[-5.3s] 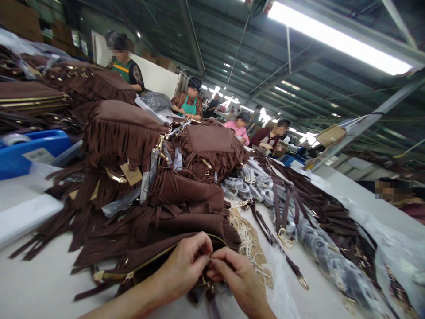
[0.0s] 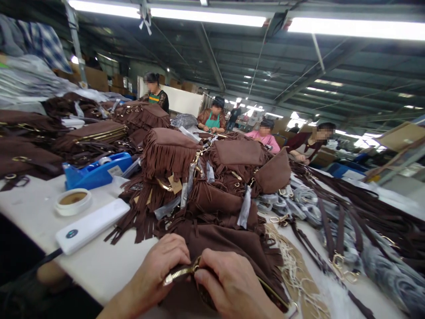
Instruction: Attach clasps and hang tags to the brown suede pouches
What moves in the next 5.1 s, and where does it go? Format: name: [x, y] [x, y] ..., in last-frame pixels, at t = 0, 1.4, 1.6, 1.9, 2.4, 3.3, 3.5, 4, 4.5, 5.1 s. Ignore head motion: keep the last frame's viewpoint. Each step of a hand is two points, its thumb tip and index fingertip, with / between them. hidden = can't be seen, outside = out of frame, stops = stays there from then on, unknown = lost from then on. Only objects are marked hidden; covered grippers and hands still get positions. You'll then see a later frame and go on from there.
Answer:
brown suede fringed pouch: [212, 257] [210, 255] [210, 258] [201, 263] [200, 259] [203, 257] [204, 256] [202, 257] stops
left hand: [191, 267]/[189, 276] [163, 249]/[161, 242] [172, 254]/[176, 236] [245, 309]/[242, 304] [226, 286]/[226, 303] [221, 276]/[219, 286] [220, 276]/[219, 286] [231, 277]/[220, 281] [225, 266]/[228, 279] [207, 267]/[206, 280]
right hand: [201, 272]/[203, 280] [272, 304]/[268, 295] [274, 313]/[267, 306] [260, 318]/[257, 312] [238, 303]/[242, 310] [223, 296]/[228, 295] [236, 293]/[244, 302] [215, 268]/[221, 275] [240, 281]/[234, 286] [231, 296]/[237, 302]

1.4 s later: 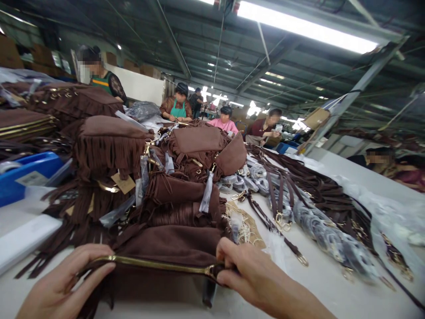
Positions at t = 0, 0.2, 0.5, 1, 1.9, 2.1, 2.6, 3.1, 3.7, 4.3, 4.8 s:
brown suede fringed pouch: [166, 253] [165, 256] [155, 264] [155, 260] [157, 257] [159, 256] [155, 258] [155, 257] [156, 259] [155, 260] [157, 266]
left hand: [107, 264]/[107, 256] [114, 269]/[119, 246] [196, 296]/[200, 288] [182, 278]/[183, 294] [176, 270]/[177, 280] [178, 270]/[179, 279] [188, 266]/[178, 275] [180, 259]/[184, 271] [158, 268]/[160, 281] [164, 267]/[165, 287] [138, 272]/[140, 290]
right hand: [225, 278]/[222, 271] [225, 286]/[219, 283] [213, 297]/[210, 293] [195, 290]/[198, 294] [177, 291]/[182, 288] [187, 284]/[196, 289] [166, 266]/[175, 270] [198, 267]/[194, 274] [190, 284]/[195, 288] [181, 283]/[178, 284] [192, 288]/[187, 282]

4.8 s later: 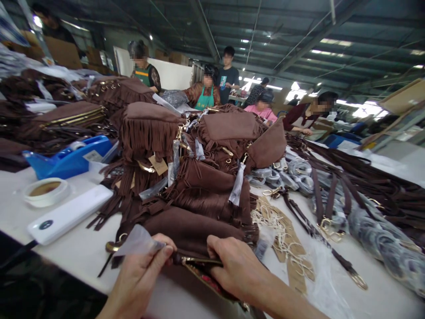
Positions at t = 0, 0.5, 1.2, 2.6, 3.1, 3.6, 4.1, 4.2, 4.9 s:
brown suede fringed pouch: [186, 244] [185, 246] [185, 247] hidden [179, 253] [177, 249] [178, 239] [177, 238] [183, 234]
left hand: [171, 246]/[172, 261] [176, 251]/[178, 269] [173, 247]/[176, 263] unknown
right hand: [219, 271]/[214, 265] [209, 276]/[208, 277] [234, 279]/[225, 279] unknown

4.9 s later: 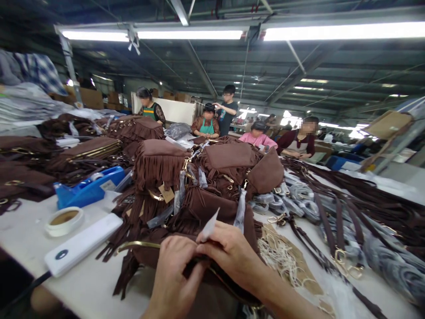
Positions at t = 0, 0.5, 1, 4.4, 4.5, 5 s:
brown suede fringed pouch: [193, 261] [199, 266] [195, 268] [180, 273] [178, 280] [182, 277]
left hand: [201, 258]/[203, 262] [196, 250]/[200, 255] [177, 247]/[180, 249] [172, 260]/[171, 266] [172, 260]/[172, 266] [161, 264]/[175, 265]
right hand: [199, 248]/[197, 250] [221, 275]/[220, 279] [220, 278]/[209, 271] [184, 273]/[178, 250] [176, 264]/[170, 244] [177, 259]/[173, 267]

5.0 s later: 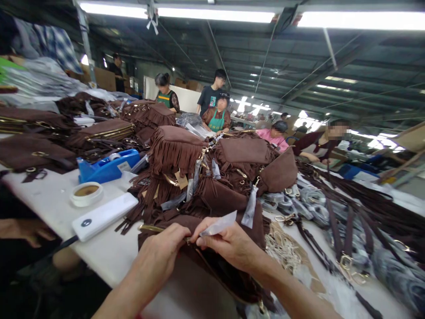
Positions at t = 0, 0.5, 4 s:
brown suede fringed pouch: [199, 257] [204, 257] [200, 233]
left hand: [178, 243]/[191, 246] [180, 241]/[192, 246] [239, 247]/[255, 240]
right hand: [197, 241]/[193, 247] [194, 228]/[195, 240] [317, 214]/[317, 225]

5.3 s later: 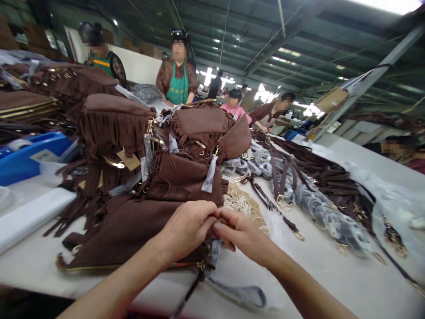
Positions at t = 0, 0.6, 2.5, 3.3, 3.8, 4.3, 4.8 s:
brown suede fringed pouch: [139, 232] [141, 232] [126, 222] [135, 225] [136, 225] [134, 224] [129, 226]
brown wrist strap with gold clasp: [196, 279] [199, 263] [173, 225] [177, 228] [176, 229] [177, 232] [178, 233]
left hand: [212, 219]/[216, 227] [181, 278]/[205, 274] [167, 224]/[180, 217] [165, 227]/[179, 221] [164, 228]/[173, 221] [167, 234]/[176, 224] [175, 217]/[174, 226]
right hand: [211, 227]/[209, 230] [220, 278]/[221, 289] [184, 207]/[186, 221] [187, 215]/[189, 222] [184, 219]/[187, 225] [186, 218]/[184, 225] [193, 220]/[184, 219]

